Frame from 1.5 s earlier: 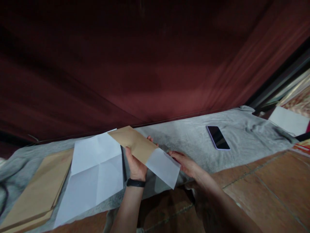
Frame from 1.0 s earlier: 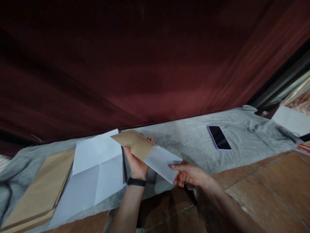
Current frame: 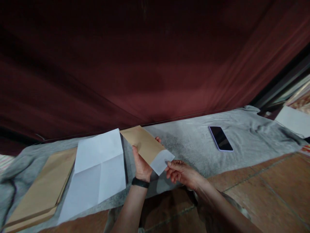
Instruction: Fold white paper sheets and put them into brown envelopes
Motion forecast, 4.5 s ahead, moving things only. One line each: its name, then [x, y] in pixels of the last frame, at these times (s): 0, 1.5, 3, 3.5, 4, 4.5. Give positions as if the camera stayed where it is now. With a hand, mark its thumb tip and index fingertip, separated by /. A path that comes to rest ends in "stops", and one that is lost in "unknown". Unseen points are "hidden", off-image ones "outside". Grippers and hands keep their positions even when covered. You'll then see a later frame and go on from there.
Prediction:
small brown envelope: [144, 145] [156, 149] stops
left hand: [135, 146]/[152, 139] [146, 147]/[160, 141] unknown
right hand: [168, 163]/[166, 171] [165, 161]/[171, 154] [176, 174]/[165, 164] [173, 171]/[165, 166] [173, 166]/[168, 164] [172, 166]/[171, 165]

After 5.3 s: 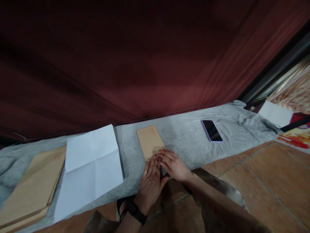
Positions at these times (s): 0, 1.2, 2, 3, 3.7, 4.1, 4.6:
small brown envelope: [151, 143] [151, 145] [158, 132] [161, 143] [187, 130] [191, 132] [190, 132]
left hand: [166, 177]/[163, 160] [149, 164]/[145, 161] [150, 153]/[152, 152] [165, 161]/[163, 163] [188, 147]/[183, 148] [189, 147]/[184, 144] [188, 148]/[190, 147]
right hand: [162, 165]/[157, 157] [159, 177]/[156, 159] [169, 153]/[164, 143] [174, 150]/[174, 151] [197, 141]/[197, 141] [201, 143]/[200, 141] [206, 144]/[202, 140]

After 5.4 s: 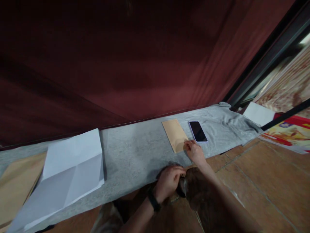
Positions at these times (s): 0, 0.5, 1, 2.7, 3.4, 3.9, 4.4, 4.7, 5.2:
creased white paper sheet: [73, 171] [73, 171] [54, 170] [16, 186] [111, 149] [128, 168] [132, 168] [133, 164] [130, 166]
left hand: [179, 177]/[187, 175] [68, 155]/[60, 148] [83, 181]/[82, 156] [17, 185]/[22, 175] [96, 166]/[97, 160] [113, 184]/[116, 173] [137, 164]/[139, 153] [135, 171]/[138, 160] [105, 191]/[121, 170]
right hand: [187, 146]/[184, 144] [184, 145]/[183, 143] [163, 148]/[161, 145] [112, 184]/[106, 167] [138, 158]/[138, 144] [151, 168]/[144, 163] [155, 169]/[144, 164] [157, 168]/[145, 164] [158, 164]/[147, 160]

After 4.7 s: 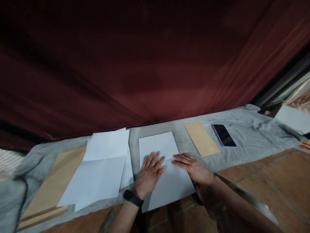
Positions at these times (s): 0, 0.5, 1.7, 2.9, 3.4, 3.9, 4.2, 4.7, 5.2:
creased white paper sheet: [164, 163] [161, 164] [165, 161] [160, 148] stops
left hand: [163, 170]/[165, 159] [137, 185]/[150, 167] [144, 175]/[155, 164] [146, 163]/[146, 164] [145, 163]/[145, 167] stops
right hand: [184, 170]/[172, 164] [184, 165]/[173, 160] [186, 156]/[178, 152] [181, 151]/[180, 152] [180, 151]/[180, 153] [180, 150]/[180, 153] [179, 150]/[180, 152] [179, 151]/[179, 151] [180, 150]/[179, 145]

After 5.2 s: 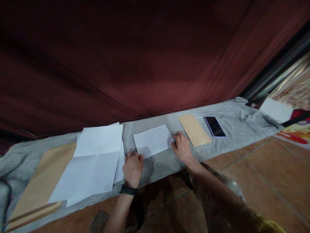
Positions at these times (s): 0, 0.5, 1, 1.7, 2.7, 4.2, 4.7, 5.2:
creased white paper sheet: [154, 141] [154, 139] [154, 139] [153, 140] [153, 140] [154, 138] [163, 132] [155, 149]
left hand: [140, 156]/[139, 159] [146, 155]/[146, 145] [154, 162]/[155, 151] [152, 163]/[150, 154] [151, 166]/[146, 154] [144, 156]/[149, 148] [140, 148]/[131, 139] [144, 155]/[137, 146]
right hand: [174, 143]/[173, 138] [156, 159]/[151, 150] [166, 154]/[160, 147] [169, 151]/[165, 142] [164, 154]/[161, 143] [160, 151]/[155, 145] [174, 134]/[171, 135] unknown

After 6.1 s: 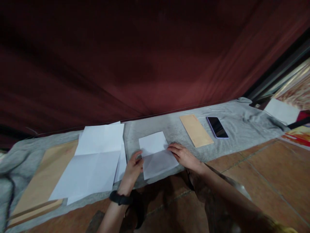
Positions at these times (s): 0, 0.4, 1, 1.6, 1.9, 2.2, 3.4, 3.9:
creased white paper sheet: [156, 153] [156, 153] [154, 146] [153, 143] stops
left hand: [145, 159]/[142, 152] [139, 164]/[146, 158] [143, 157]/[143, 157] [144, 154]/[142, 158] [144, 153]/[142, 158] [144, 153]/[143, 157] [150, 155]/[152, 146] [159, 161]/[155, 149]
right hand: [173, 154]/[166, 151] [173, 153]/[166, 150] [169, 150]/[167, 149] [167, 146]/[168, 148] [167, 146]/[168, 147] [167, 146]/[168, 146] [155, 158]/[151, 148] [157, 154]/[157, 143]

